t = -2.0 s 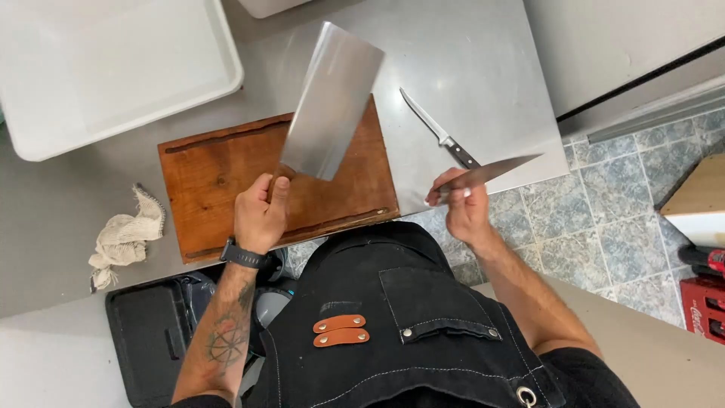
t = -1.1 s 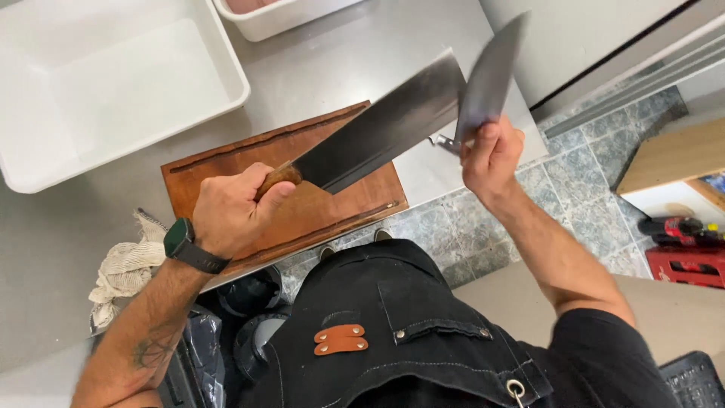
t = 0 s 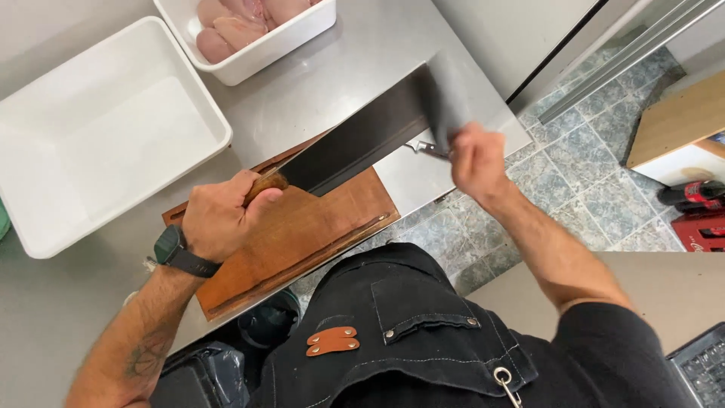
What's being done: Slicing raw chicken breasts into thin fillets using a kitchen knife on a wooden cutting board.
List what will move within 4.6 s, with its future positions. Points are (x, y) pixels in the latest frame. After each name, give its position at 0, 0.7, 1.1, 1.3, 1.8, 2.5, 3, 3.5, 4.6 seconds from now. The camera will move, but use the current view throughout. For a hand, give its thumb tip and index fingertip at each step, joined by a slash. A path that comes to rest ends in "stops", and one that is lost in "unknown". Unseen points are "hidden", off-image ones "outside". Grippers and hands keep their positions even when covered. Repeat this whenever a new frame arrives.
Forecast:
cleaver with wooden handle: (351, 136) (352, 114) (358, 124) (355, 104) (372, 148) (403, 135) stops
white-handled kitchen knife: (444, 113) (396, 205) (413, 187) (412, 203) (442, 122) (419, 96) (237, 9) (247, 70) (436, 135)
small white tub of chicken: (247, 28) (247, 28) (247, 28) (247, 28) (247, 28) (247, 28) outside (176, 35) (278, 125)
large empty white tub: (104, 136) (104, 136) (104, 136) (104, 136) (104, 136) (104, 136) (47, 134) (27, 131) (102, 188)
raw chicken breast: hidden hidden hidden hidden hidden hidden outside outside (296, 30)
left hand: (276, 191)/(257, 194) (277, 171)/(258, 176) (288, 173)/(270, 180) (279, 162)/(262, 174) (374, 178)/(389, 198) (230, 156)/(189, 146) (215, 168)/(196, 171) (180, 166)/(167, 142) (311, 48)/(283, 50)
right hand: (458, 140)/(454, 159) (414, 207)/(430, 205) (436, 180)/(447, 188) (434, 199)/(448, 195) (442, 151)/(460, 140) (411, 130)/(418, 122) (241, 47)/(244, 8) (250, 108)/(255, 88) (423, 168)/(422, 170)

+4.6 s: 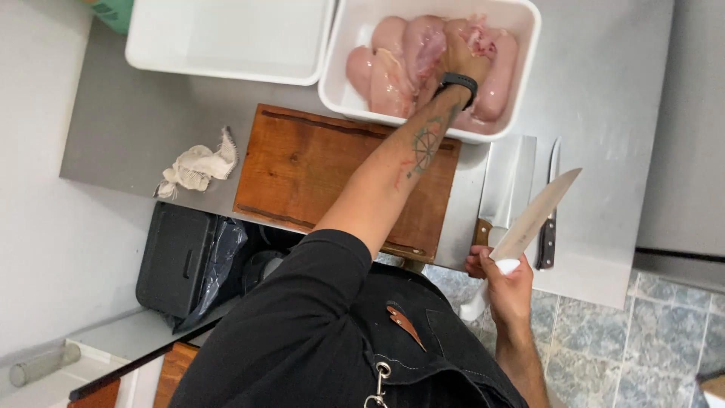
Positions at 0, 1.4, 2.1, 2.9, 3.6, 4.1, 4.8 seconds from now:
white-handled kitchen knife: (523, 232) (363, 214) (451, 226) (416, 194) (397, 204) (335, 174) (330, 199)
raw chicken breast: (473, 41) (295, 185) (351, 173) (398, 178) stops
small chicken tenderloin: hidden hidden hidden (367, 173) (292, 146) (307, 166) (313, 170)
left hand: (485, 50)/(459, 32) (312, 213)/(311, 207) (369, 172)/(365, 168) (358, 157)/(362, 159) (314, 149)/(294, 139) (300, 200)/(297, 166) (322, 214)/(312, 160)
right hand: (482, 249)/(482, 248) (371, 238)/(373, 234) (445, 246)/(445, 247) (414, 223)/(425, 198) (397, 232)/(408, 214) (337, 195)/(343, 166) (334, 218)/(336, 189)

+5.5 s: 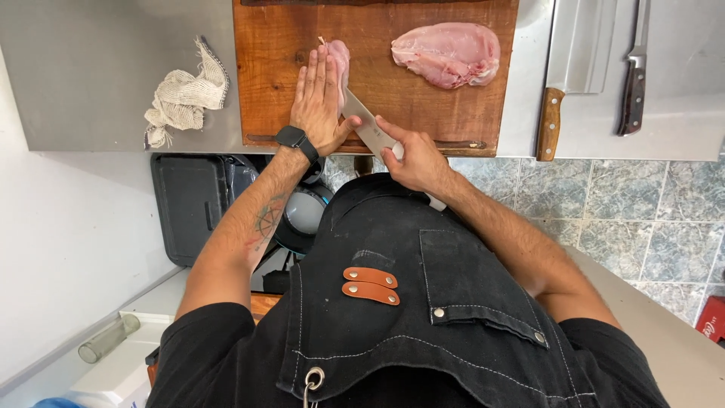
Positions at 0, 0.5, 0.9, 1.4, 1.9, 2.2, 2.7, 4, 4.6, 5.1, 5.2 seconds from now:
white-handled kitchen knife: (374, 134) (357, 135) (414, 153) (468, 137) (524, 99) (545, 94) (461, 104) (447, 153) (434, 145) (414, 123) (410, 119)
raw chicken breast: (447, 54) (447, 54) (447, 54) (447, 54) (447, 49) (462, 37) (419, 88) (429, 97) (419, 98) stops
small chicken tenderloin: (338, 70) (327, 79) (329, 81) (286, 90) (285, 68) stops
left hand: (361, 124)/(331, 57) (306, 69)/(315, 71) (335, 73)/(319, 59) (291, 75)/(314, 40) (457, 109)/(471, 61) (468, 30)/(449, 42) (366, 59)/(362, 35) (402, 99)/(396, 53) (385, 115)/(392, 114) (380, 118)/(388, 112) (378, 120)/(387, 113)
right hand: (384, 150)/(377, 116) (393, 180)/(371, 148) (423, 195)/(425, 172) (463, 177)/(481, 152) (512, 150)/(538, 119) (555, 145)/(568, 103) (475, 142)/(478, 101) (463, 187)/(459, 152) (456, 186)/(454, 152) (429, 165)/(429, 131) (425, 160)/(425, 127)

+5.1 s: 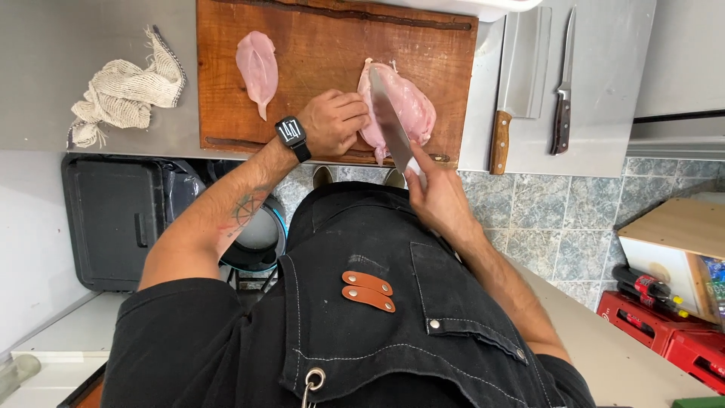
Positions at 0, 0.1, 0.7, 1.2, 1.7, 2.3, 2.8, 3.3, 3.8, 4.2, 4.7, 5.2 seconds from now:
white-handled kitchen knife: (395, 134) (392, 130) (425, 147) (411, 113) (420, 156) (428, 166) (408, 150) (394, 99) (401, 135) (438, 134) (399, 133) (500, 130)
thin chicken fillet: hidden hidden hidden hidden hidden hidden hidden (369, 92) (299, 32) (250, 41) (255, 58) (255, 58)
small chicken scrap: hidden hidden hidden hidden hidden hidden hidden hidden (372, 118) (372, 118) (405, 75) (438, 33)
left hand: (357, 128)/(366, 123) (355, 129)/(364, 124) (350, 122)/(354, 120) (391, 146)/(391, 123) (390, 152)/(386, 129) (379, 123)/(377, 118) (378, 133)/(381, 119) (373, 121)/(374, 116) (292, 8)/(320, 23) (268, 59)/(260, 62) (346, 141)/(340, 133) (428, 67)/(438, 27)
right hand: (409, 175)/(409, 142) (406, 170)/(405, 138) (445, 192)/(440, 156) (415, 160)/(422, 129) (437, 191)/(429, 163) (441, 210)/(441, 176) (416, 190)/(419, 160) (392, 137)/(398, 109) (410, 164)/(416, 132) (438, 171)/(451, 144) (404, 176)/(409, 158) (492, 175)/(501, 163)

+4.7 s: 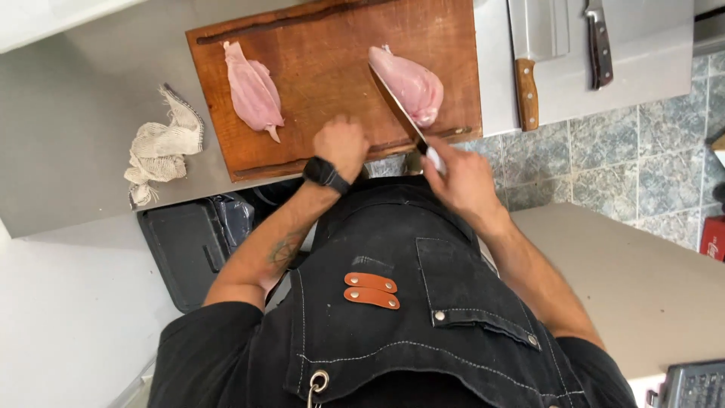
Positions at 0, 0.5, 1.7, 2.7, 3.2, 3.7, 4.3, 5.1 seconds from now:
white-handled kitchen knife: (408, 122) (517, 89) (477, 88) (409, 117) (394, 144) (392, 202) (392, 146) (437, 133)
thin chicken fillet: hidden hidden hidden hidden hidden hidden (357, 69) (239, 53)
small chicken scrap: (399, 62) (424, 5) (422, 19) stops
left hand: (363, 139)/(354, 133) (424, 43)/outside (353, 115)/(365, 99) (388, 165)/(409, 93) (387, 165)/(408, 93) (386, 94)/(400, 65) (365, 63)/(356, 58) (240, 88)/(259, 69)
right hand: (423, 164)/(425, 144) (519, 140)/(526, 124) (463, 117)/(497, 89) (406, 143)/(421, 109) (391, 165)/(403, 131) (398, 218)/(393, 184) (394, 172)/(403, 137) (430, 166)/(444, 153)

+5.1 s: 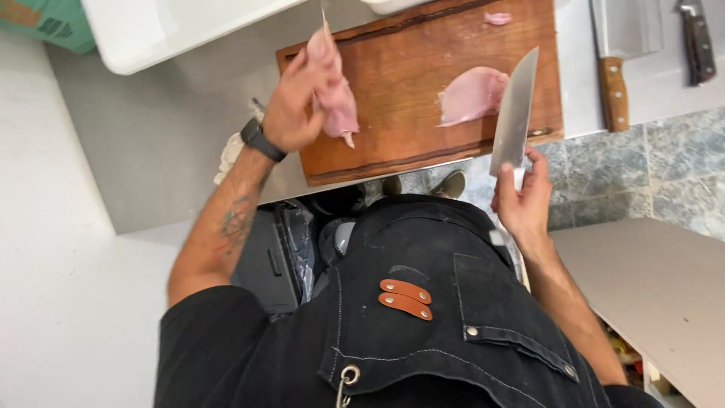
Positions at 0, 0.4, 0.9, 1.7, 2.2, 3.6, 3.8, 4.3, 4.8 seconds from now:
white-handled kitchen knife: (512, 130) (538, 81) (516, 100) (485, 146) (476, 169) (470, 153) (477, 185) (549, 160) (569, 165)
raw chicken breast: (472, 95) (477, 94) (478, 93) (489, 96) (492, 98) (491, 103) (491, 103) (491, 103) (495, 114)
thin chicken fillet: (325, 62) (336, 97) (336, 97) (336, 97) (336, 97) (336, 97) (336, 97) hidden hidden
thin chicken fillet: hidden hidden hidden hidden hidden (433, 77) (392, 61) (343, 93) (343, 93)
left hand: (323, 95)/(341, 76) (461, 167)/(474, 104) (477, 158)/(501, 89) (470, 158)/(501, 92) (472, 146)/(501, 89) (433, 50)/(432, 50) (383, 35)/(384, 42) (392, 181)/(394, 158) (484, 121)/(474, 113)
right hand: (505, 165)/(519, 151) (516, 104)/(559, 70) (501, 126)/(531, 92) (479, 167)/(499, 129) (473, 191)/(484, 154) (476, 181)/(487, 141) (486, 214)/(488, 173) (536, 201)/(557, 178) (550, 205)/(555, 187)

